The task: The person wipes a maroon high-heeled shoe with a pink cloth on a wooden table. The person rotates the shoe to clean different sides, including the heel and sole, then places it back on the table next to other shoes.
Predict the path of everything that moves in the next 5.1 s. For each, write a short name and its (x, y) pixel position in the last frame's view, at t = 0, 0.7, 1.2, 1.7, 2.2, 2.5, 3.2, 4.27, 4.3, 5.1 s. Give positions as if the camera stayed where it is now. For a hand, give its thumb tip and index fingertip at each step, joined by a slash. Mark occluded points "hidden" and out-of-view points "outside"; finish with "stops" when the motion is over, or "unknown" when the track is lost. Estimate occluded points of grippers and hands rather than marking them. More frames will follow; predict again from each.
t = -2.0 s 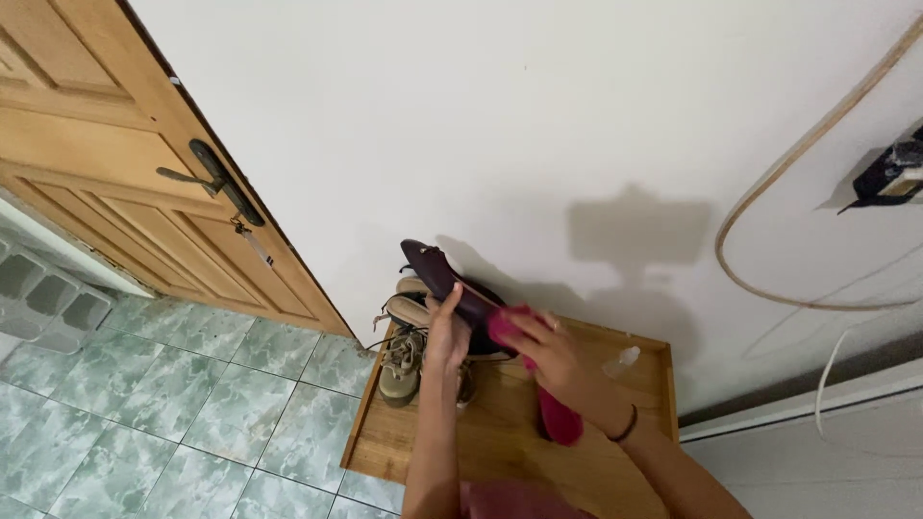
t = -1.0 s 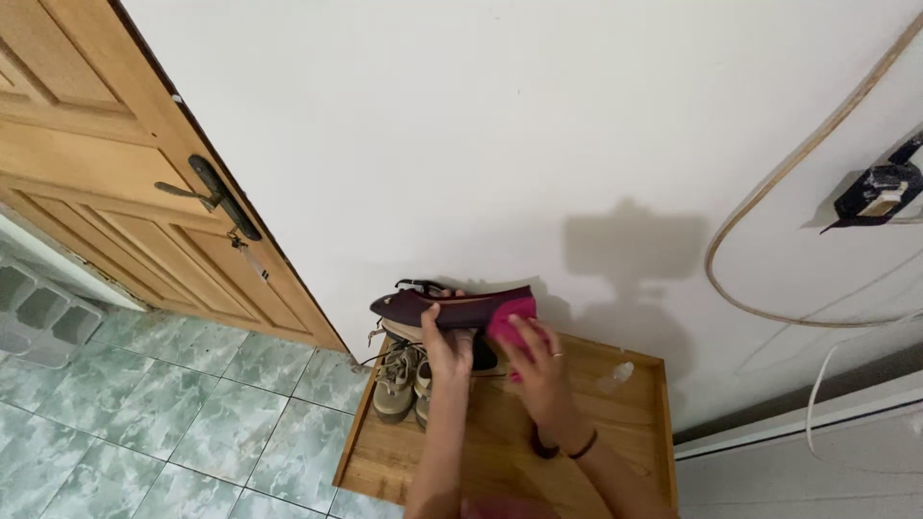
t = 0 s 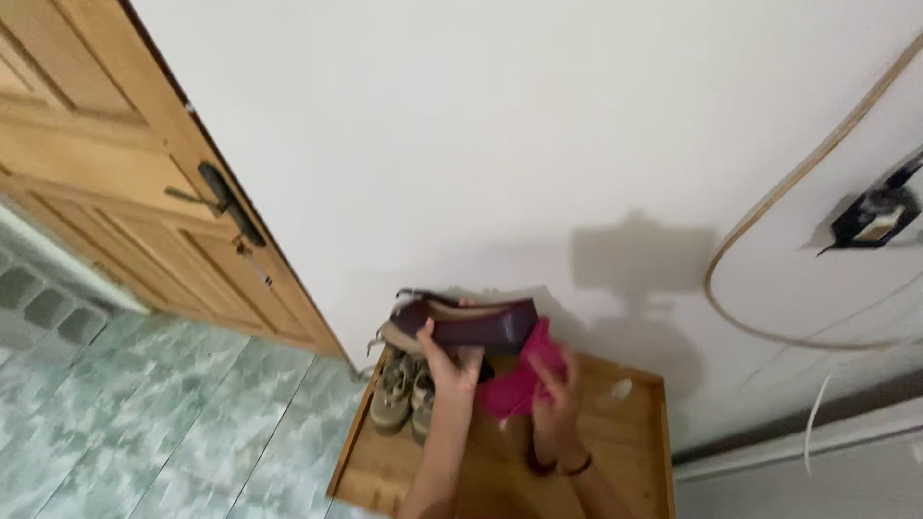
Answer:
maroon shoe with a bow: (467, 324) (490, 337) (491, 343) (497, 360) (498, 354) (508, 331) stops
pink cloth: (525, 373) (563, 367) (568, 360) (515, 320) (519, 314) (532, 288) (533, 310) (531, 310) (531, 308) (534, 319)
left hand: (432, 320)/(451, 301) (439, 320)/(489, 300) (435, 317)/(485, 311) (490, 330)/(483, 295) (515, 329)/(497, 292) (517, 333)/(493, 294) (502, 328)/(487, 290) (505, 333)/(489, 292) (505, 333)/(489, 292) (509, 341)/(481, 292)
right hand: (546, 389)/(533, 358) (563, 360)/(567, 335) (578, 350)/(598, 327) (503, 336)/(492, 324) (514, 333)/(502, 330) (530, 300)/(517, 284) (549, 303)/(520, 269) (554, 311)/(516, 280) (554, 309)/(519, 275) (555, 302)/(518, 274)

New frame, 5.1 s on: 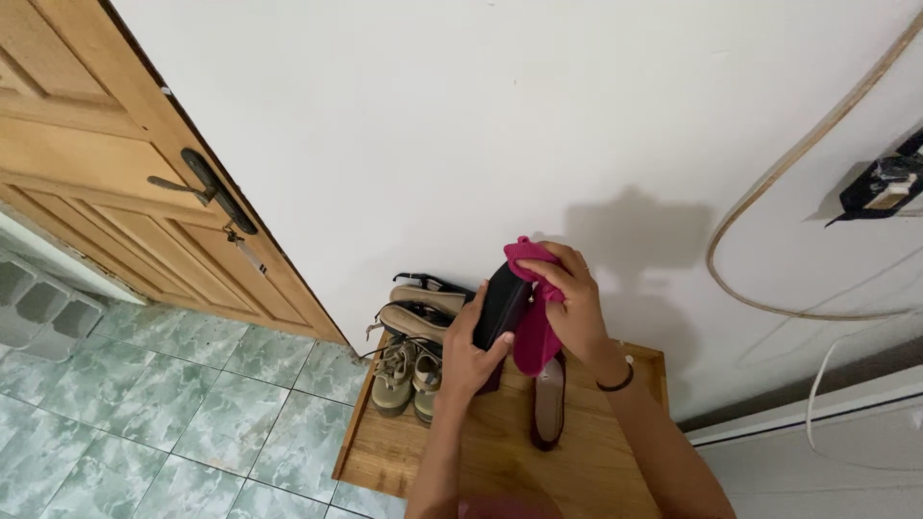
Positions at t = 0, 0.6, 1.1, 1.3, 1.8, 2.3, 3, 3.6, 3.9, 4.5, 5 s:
maroon shoe with a bow: (503, 314) (500, 312) (497, 321) (508, 333) (497, 351) (474, 363) (460, 357) (433, 353) (440, 356) (419, 339) (436, 309)
pink cloth: (537, 304) (536, 310) (526, 308) (537, 314) (540, 313) (533, 356) (493, 334) (452, 342) (489, 327) (480, 446) (461, 371)
left hand: (512, 327)/(482, 277) (510, 341)/(480, 287) (497, 328)/(485, 285) (492, 332)/(497, 297) (462, 311)/(486, 313) (435, 313)/(459, 311) (417, 329)/(443, 322) (394, 324)/(438, 312) (407, 325)/(433, 314) (380, 331)/(404, 319) (440, 318)/(437, 278)
right hand: (558, 286)/(520, 259) (544, 288)/(514, 246) (544, 309)/(515, 277) (550, 304)/(527, 261) (546, 297)/(533, 258) (534, 327)/(520, 287) (489, 337)/(491, 297) (459, 377)/(430, 342) (466, 355)/(444, 328) (458, 406)/(433, 397) (464, 312)/(467, 302)

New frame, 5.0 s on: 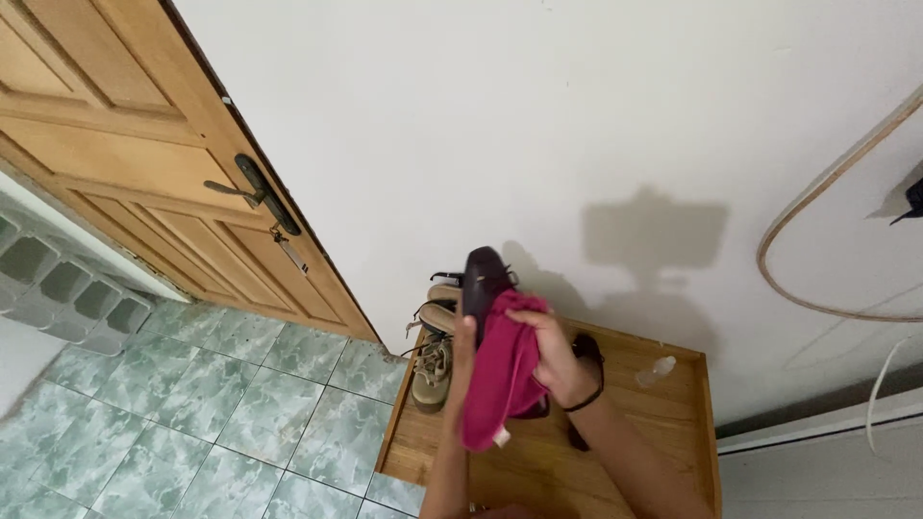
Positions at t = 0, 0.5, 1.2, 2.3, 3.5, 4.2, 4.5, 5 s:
maroon shoe with a bow: (483, 303) (476, 326) (501, 349) (499, 332) (486, 325) (513, 341) stops
pink cloth: (503, 365) (533, 403) (549, 392) (511, 343) (516, 364) (537, 350) (531, 376) (547, 356)
left hand: (488, 311)/(482, 272) (439, 299)/(457, 301) (474, 315)/(504, 315) (466, 300)/(496, 303) (453, 296)/(470, 298) (487, 299)/(500, 306) (470, 309)/(510, 304) (490, 299)/(508, 304)
right hand: (506, 306)/(508, 296) (514, 387)/(511, 370) (479, 321)/(486, 308) (505, 365)/(483, 341) (530, 385)/(500, 363) (541, 357)/(500, 327) (547, 383)/(493, 355) (539, 359)/(503, 326)

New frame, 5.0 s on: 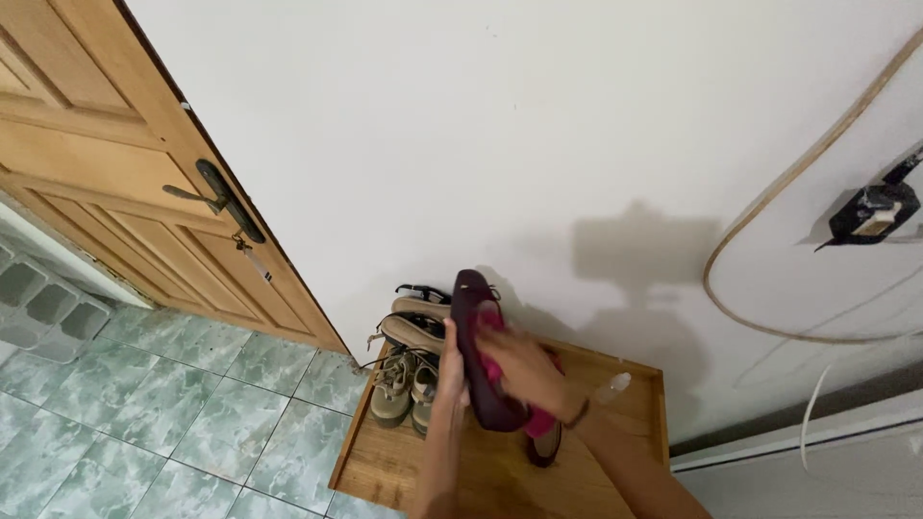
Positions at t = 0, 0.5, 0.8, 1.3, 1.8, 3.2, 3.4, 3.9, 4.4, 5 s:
maroon shoe with a bow: (479, 350) (503, 355) (483, 336) (474, 334) (475, 342) (485, 347) (488, 352) (494, 327) (481, 351) (463, 362)
pink cloth: (508, 369) (528, 371) (498, 340) (532, 442) (505, 369) (510, 422) (503, 439) (486, 378) (526, 387) (482, 340)
left hand: (452, 311)/(472, 316) (480, 308)/(497, 318) (453, 301)/(484, 305) (441, 301)/(450, 295) (438, 310)/(458, 305) (465, 316)/(471, 309) (461, 319)/(469, 308) (469, 325)/(475, 308) (444, 311)/(470, 309) (461, 315)/(470, 295)
right hand: (500, 372)/(466, 338) (513, 348)/(493, 319) (495, 362)/(475, 335) (519, 414)/(472, 394) (500, 373)/(495, 334) (499, 403)/(486, 366) (492, 415)/(477, 387) (508, 353)/(506, 340) (523, 372)/(537, 327) (476, 308)/(465, 278)

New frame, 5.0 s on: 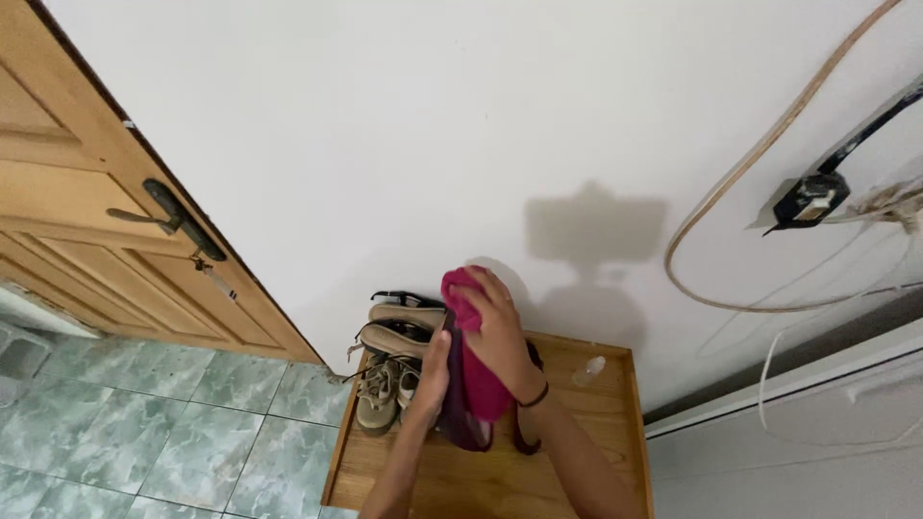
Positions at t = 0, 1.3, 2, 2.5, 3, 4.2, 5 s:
maroon shoe with a bow: (457, 369) (491, 383) (493, 351) (488, 350) (455, 323) (451, 329) (509, 377)
pink cloth: (475, 346) (507, 353) (498, 376) (490, 337) (528, 363) (514, 403) (544, 353)
left hand: (452, 324)/(457, 302) (483, 335)/(486, 310) (455, 338)/(492, 348) (454, 323)/(492, 317) (393, 305)/(438, 297) (443, 311)/(450, 308) (527, 344)/(514, 320)
right hand: (465, 315)/(453, 287) (486, 315)/(481, 299) (501, 399)/(480, 373) (500, 360)/(464, 336) (532, 393)/(505, 371) (516, 410)/(512, 372) (537, 298)/(537, 261)

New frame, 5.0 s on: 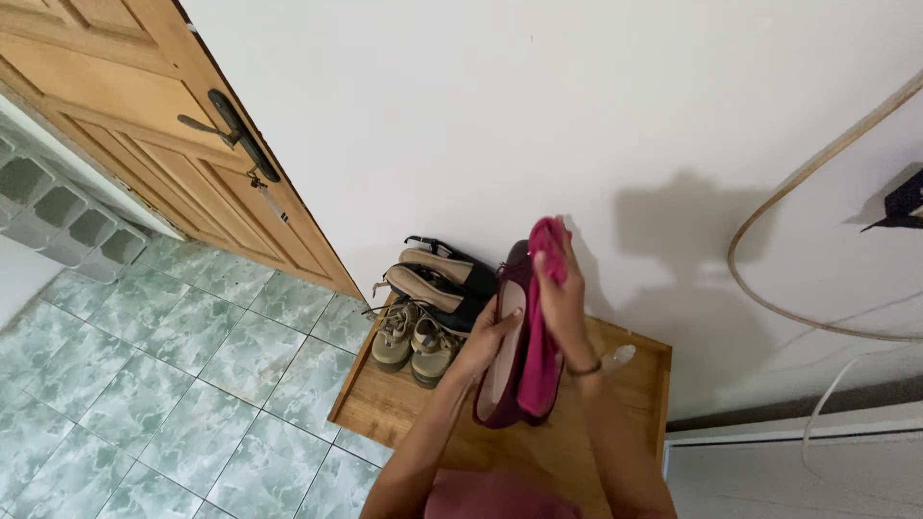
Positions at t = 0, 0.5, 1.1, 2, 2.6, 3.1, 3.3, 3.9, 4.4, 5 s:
maroon shoe with a bow: (506, 337) (462, 291) (489, 339) (432, 260) (456, 255) (483, 272) (486, 274) (472, 281) (472, 293) (502, 334)
pink cloth: (542, 317) (489, 358) (527, 302) (499, 373) (524, 359) (523, 347) (528, 345) (520, 319) (570, 355) (521, 327)
left hand: (530, 307)/(524, 283) (460, 263)/(460, 252) (506, 310)/(514, 301) (423, 246)/(453, 212) (444, 229)/(445, 218) (444, 258)/(477, 246) (476, 273)/(475, 268) (491, 276)/(476, 279) (472, 308)/(466, 293) (498, 351)/(498, 311)
right hand: (542, 258)/(555, 222) (482, 350)/(478, 324) (515, 279)/(516, 263) (502, 371)/(502, 349) (523, 359)/(519, 327) (529, 325)/(543, 311) (534, 321)/(547, 317) (514, 347)/(509, 333) (566, 332)/(584, 326) (527, 360)/(519, 349)

